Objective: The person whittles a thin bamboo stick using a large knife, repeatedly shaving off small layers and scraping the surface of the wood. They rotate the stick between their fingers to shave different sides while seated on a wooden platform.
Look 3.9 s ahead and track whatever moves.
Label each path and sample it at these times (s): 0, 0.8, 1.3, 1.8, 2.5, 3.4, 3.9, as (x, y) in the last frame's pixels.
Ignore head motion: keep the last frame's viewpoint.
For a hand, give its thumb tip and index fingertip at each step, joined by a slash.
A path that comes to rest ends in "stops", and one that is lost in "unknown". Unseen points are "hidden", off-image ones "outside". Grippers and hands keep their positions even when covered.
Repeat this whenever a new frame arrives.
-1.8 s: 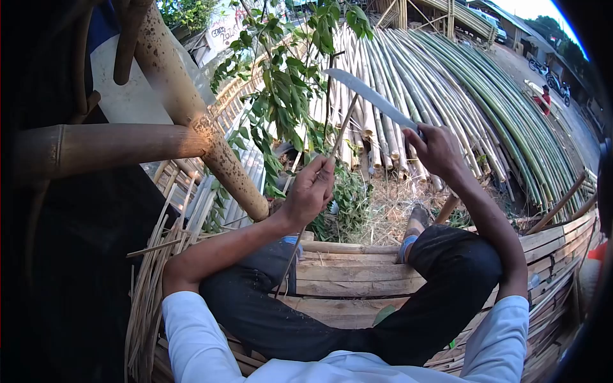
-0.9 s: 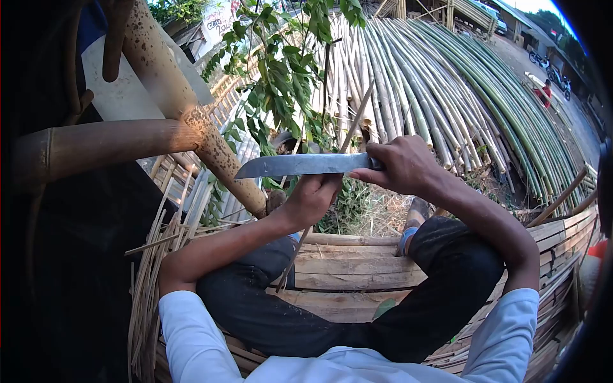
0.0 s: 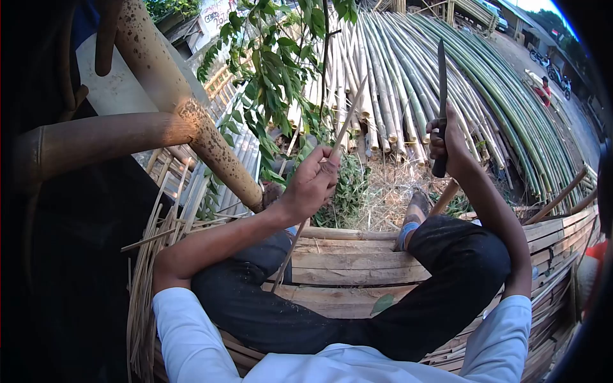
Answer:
large knife with black handle: (443, 96) (319, 155) (353, 117) (362, 114) (324, 150) (357, 122) (322, 164)
thin bamboo stick: (325, 172) (327, 174) (322, 175) (327, 178) (325, 179) (328, 180) (336, 182)
left hand: (338, 154)/(339, 165) (337, 161)/(339, 172) (334, 157)/(330, 166) (337, 154)/(342, 171) (333, 157)/(329, 180) (336, 157)/(340, 173) (344, 169)/(349, 184)
right hand: (449, 100)/(430, 128) (353, 167)/(380, 159) (380, 137)/(406, 146) (392, 136)/(405, 149) (358, 163)/(385, 154) (387, 141)/(400, 151) (356, 175)/(377, 164)

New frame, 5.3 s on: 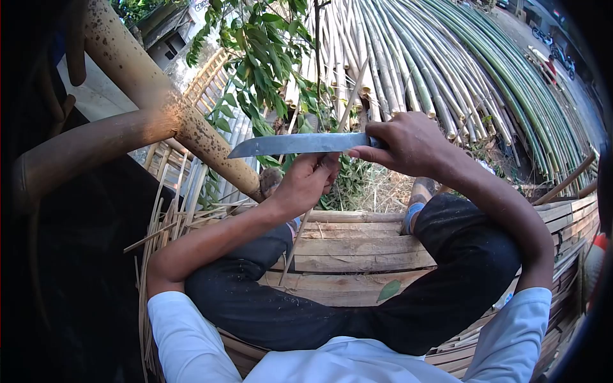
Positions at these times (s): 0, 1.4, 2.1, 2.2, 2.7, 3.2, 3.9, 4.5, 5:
large knife with black handle: (318, 143) (444, 96) (359, 94) (363, 96) (379, 112) (383, 108) (373, 97) (400, 96) (375, 115)
thin bamboo stick: (325, 165) (301, 167) (303, 177) (303, 176) (297, 179) (291, 171) (297, 176) (296, 174) (297, 183)
left hand: (337, 150)/(348, 156) (319, 142)/(322, 152) (327, 146)/(329, 161) (325, 143)/(328, 157) (318, 141)/(323, 154) (302, 138)/(311, 145) (313, 142)/(321, 150) (309, 140)/(318, 154) (316, 143)/(324, 158)
right hand: (355, 154)/(383, 144) (440, 84)/(439, 116) (373, 105)/(376, 128) (376, 108)/(379, 132) (393, 125)/(395, 145) (399, 128)/(407, 137) (393, 124)/(403, 121) (401, 109)/(408, 125) (388, 131)/(389, 141)

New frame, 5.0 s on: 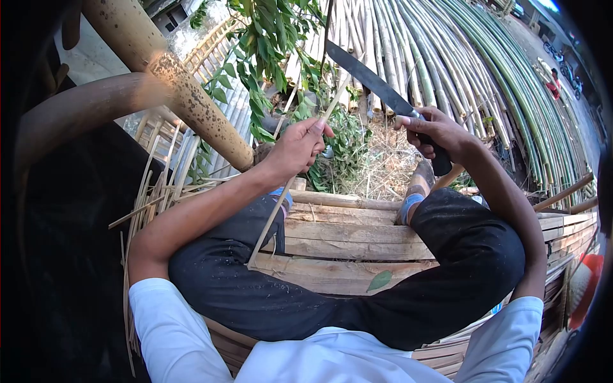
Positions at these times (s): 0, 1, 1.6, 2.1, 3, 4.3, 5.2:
large knife with black handle: (391, 97) (383, 76) (339, 110) (363, 91) (331, 117) (348, 114) (441, 58)
thin bamboo stick: (299, 161) (293, 151) (324, 147) (321, 150) (324, 140) (326, 140) (334, 148)
left hand: (324, 120)/(330, 136) (311, 110)/(317, 124) (339, 131)/(339, 146) (342, 131)/(330, 148) (335, 120)/(344, 137) (334, 118)/(330, 140) (343, 126)/(348, 148)
right hand: (403, 115)/(401, 126) (412, 110)/(414, 99) (388, 122)/(395, 114) (416, 114)/(419, 115) (387, 128)/(391, 124) (407, 120)/(407, 116) (428, 95)/(436, 110)

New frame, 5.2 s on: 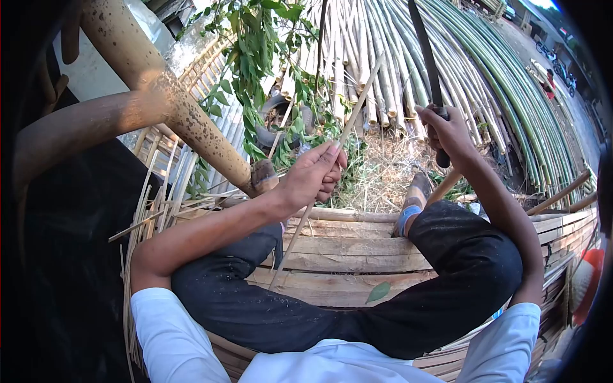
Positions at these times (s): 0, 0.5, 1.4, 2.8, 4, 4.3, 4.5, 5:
large knife with black handle: (432, 72) (321, 141) (319, 148) (416, 66) (326, 137) (321, 143) (327, 138) (348, 113)
thin bamboo stick: (328, 167) (334, 154) (328, 163) (355, 161) (338, 141) (334, 150) (328, 151) (322, 149)
left hand: (336, 144)/(342, 166) (344, 151)/(344, 164) (334, 150)/(335, 166) (353, 155)/(364, 174) (335, 140)/(339, 163) (336, 150)/(338, 161) (338, 145)/(334, 155) (330, 142)/(327, 154)
right hand: (419, 109)/(428, 124) (381, 151)/(385, 145) (383, 148)/(385, 144) (396, 89)/(372, 92) (382, 149)/(390, 141) (381, 152)/(391, 146) (390, 145)/(396, 145) (408, 127)/(412, 128)

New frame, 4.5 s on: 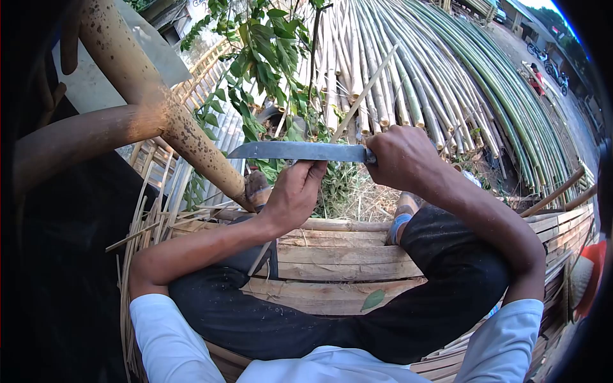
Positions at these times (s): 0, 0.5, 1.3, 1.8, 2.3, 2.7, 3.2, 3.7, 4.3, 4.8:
large knife with black handle: (316, 151) (337, 126) (306, 163) (304, 168) (323, 147) (358, 118) (439, 95) (373, 80) (416, 65) (383, 80)
thin bamboo stick: (317, 164) (311, 162) (324, 147) (328, 151) (320, 165) (321, 171) (330, 174) (322, 161) (346, 157) (347, 144)
left hand: (326, 158)/(323, 167) (319, 155)/(316, 166) (321, 154)/(308, 184) (321, 160)/(317, 183) (318, 151)/(317, 175) (323, 155)/(321, 178) (327, 166)/(322, 193) (322, 153)/(326, 173) (332, 169)/(335, 191) (325, 159)/(325, 185)
right hand: (378, 156)/(384, 156) (395, 138)/(400, 138) (365, 164)/(371, 156) (364, 164)/(366, 153) (381, 149)/(379, 145) (403, 137)/(405, 137) (429, 113)/(434, 127) (371, 129)/(372, 134) (388, 93)/(384, 104) (379, 127)/(379, 131)

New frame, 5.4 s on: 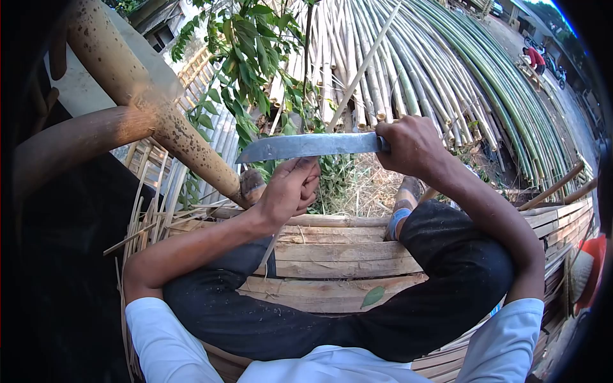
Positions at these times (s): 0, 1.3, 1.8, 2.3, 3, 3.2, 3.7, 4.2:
large knife with black handle: (328, 145) (310, 159) (372, 88) (323, 158) (434, 104) (457, 90) (333, 145) (452, 93)
thin bamboo stick: (331, 126) (330, 141) (325, 149) (335, 144) (331, 156) (331, 147) (340, 134) (353, 152)
left hand: (313, 147)/(308, 177) (323, 165)/(324, 173) (323, 165)/(324, 177) (332, 166)/(332, 178) (326, 170)/(325, 183) (331, 161)/(330, 175) (329, 165)/(329, 167) (335, 173)/(332, 185)
right hand: (383, 143)/(387, 141) (372, 160)/(375, 155) (405, 118)/(409, 127) (378, 160)/(382, 155) (430, 111)/(434, 125) (434, 98)/(441, 111) (386, 144)/(391, 143) (437, 101)/(441, 111)

